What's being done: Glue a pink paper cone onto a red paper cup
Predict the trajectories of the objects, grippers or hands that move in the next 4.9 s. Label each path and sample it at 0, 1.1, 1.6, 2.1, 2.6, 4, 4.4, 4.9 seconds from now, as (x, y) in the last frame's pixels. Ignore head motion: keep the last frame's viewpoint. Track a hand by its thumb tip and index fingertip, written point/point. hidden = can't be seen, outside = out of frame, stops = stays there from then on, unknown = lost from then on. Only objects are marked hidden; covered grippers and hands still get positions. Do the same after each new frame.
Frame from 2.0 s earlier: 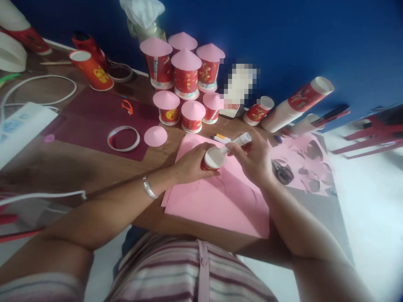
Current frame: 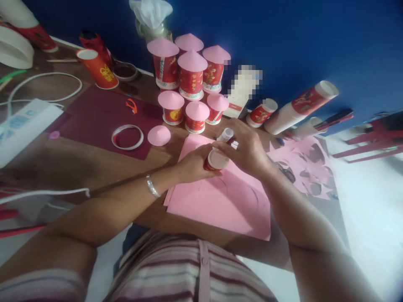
white glue tube: (224, 138) (219, 137) (218, 146) (227, 138) (241, 156) (244, 144) stops
right hand: (212, 142)/(220, 141) (208, 140)/(217, 140) (207, 148)/(214, 148) (210, 145)/(218, 140) (244, 148)/(236, 155) (229, 142)/(241, 144) (231, 139)/(243, 144) (229, 142)/(240, 144)

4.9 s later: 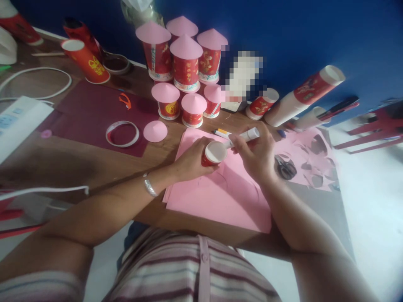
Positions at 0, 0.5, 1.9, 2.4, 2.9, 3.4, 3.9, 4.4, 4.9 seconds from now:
white glue tube: (245, 138) (245, 140) (245, 143) (252, 148) (247, 155) (238, 160) (247, 164) (259, 146) (259, 146)
right hand: (226, 135)/(238, 137) (226, 138)/(240, 140) (227, 141)/(240, 144) (234, 144)/(244, 145) (229, 152)/(242, 155) (223, 156)/(234, 158) (229, 162)/(240, 163) (258, 138)/(256, 145) (258, 138)/(253, 144)

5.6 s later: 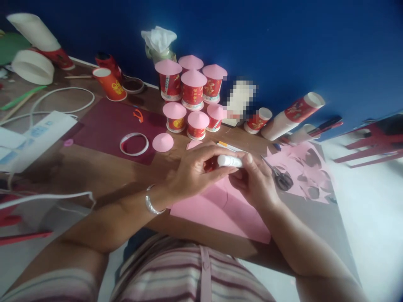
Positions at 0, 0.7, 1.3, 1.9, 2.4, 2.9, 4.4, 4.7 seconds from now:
white glue tube: (231, 161) (228, 182) (211, 199) (237, 138) (231, 141) (233, 142) (229, 145) (231, 146)
small clear glue cap: hidden hidden hidden hidden (206, 147) (211, 140) hidden hidden
left hand: (235, 171)/(238, 159) (231, 192)/(226, 180) (218, 211)/(212, 198) (203, 153)/(210, 153) (211, 148)/(206, 143) (217, 143)/(214, 136) (206, 150)/(214, 149) (204, 150)/(214, 149)
right hand: (245, 153)/(230, 161) (240, 190)/(239, 180) (223, 209)/(220, 204) (240, 143)/(249, 143) (233, 146)/(240, 146) (238, 145)/(243, 146) (235, 153)/(234, 154) (233, 161)/(224, 155)

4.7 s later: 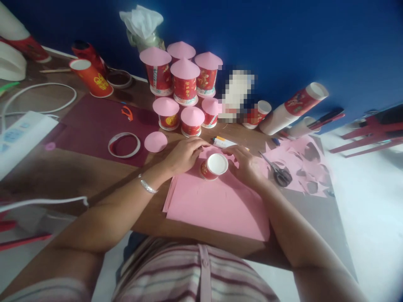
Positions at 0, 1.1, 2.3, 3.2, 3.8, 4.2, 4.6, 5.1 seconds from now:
pink paper cone: (156, 141) (158, 141) (213, 187) (217, 164) stops
left hand: (200, 149)/(210, 148) (152, 150)/(155, 139) (189, 165)/(193, 175) (215, 158)/(198, 163) stops
right hand: (231, 160)/(221, 153) (243, 173)/(236, 166) (227, 199)/(229, 204) (227, 169)/(230, 177) (228, 168)/(230, 176) (229, 164)/(231, 172) (232, 160)/(230, 170) (227, 165)/(228, 170)

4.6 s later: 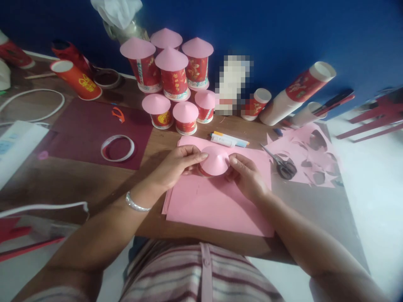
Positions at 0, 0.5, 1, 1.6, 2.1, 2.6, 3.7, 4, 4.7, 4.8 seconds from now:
left hand: (210, 155)/(196, 161) (211, 156)/(197, 162) (209, 156)/(197, 161) (208, 157)/(197, 161) (208, 156)/(196, 161) (208, 156)/(196, 161) (207, 156)/(196, 158) (215, 171)/(215, 144) (217, 173)/(218, 146) (216, 171)/(218, 145)
right hand: (230, 157)/(229, 167) (224, 162)/(227, 167) (223, 164)/(227, 168) (224, 164)/(226, 169) (223, 164)/(227, 170) (225, 159)/(227, 168) (224, 160)/(226, 165) (220, 166)/(221, 144) (214, 168)/(214, 145) (216, 168)/(215, 144)

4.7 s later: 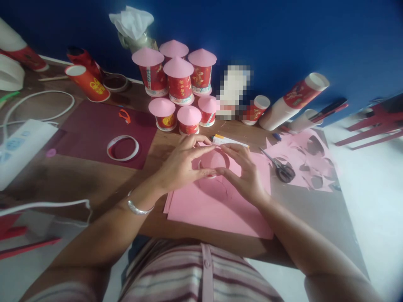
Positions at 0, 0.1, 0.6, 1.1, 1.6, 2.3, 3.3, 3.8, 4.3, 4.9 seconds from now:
left hand: (218, 173)/(220, 148) (217, 171)/(219, 147) (214, 170)/(221, 149) (214, 170)/(220, 147) (212, 168)/(219, 144) (219, 174)/(223, 147) (213, 162)/(211, 139) (210, 153)/(208, 146) (216, 170)/(220, 147) (206, 148)/(198, 158)
right hand: (216, 169)/(216, 146) (217, 168)/(217, 145) (214, 169)/(213, 147) (214, 170)/(214, 148) (217, 169)/(217, 146) (224, 160)/(225, 139) (234, 156)/(232, 139) (227, 153)/(225, 139) (216, 169)/(216, 147) (215, 171)/(222, 139)

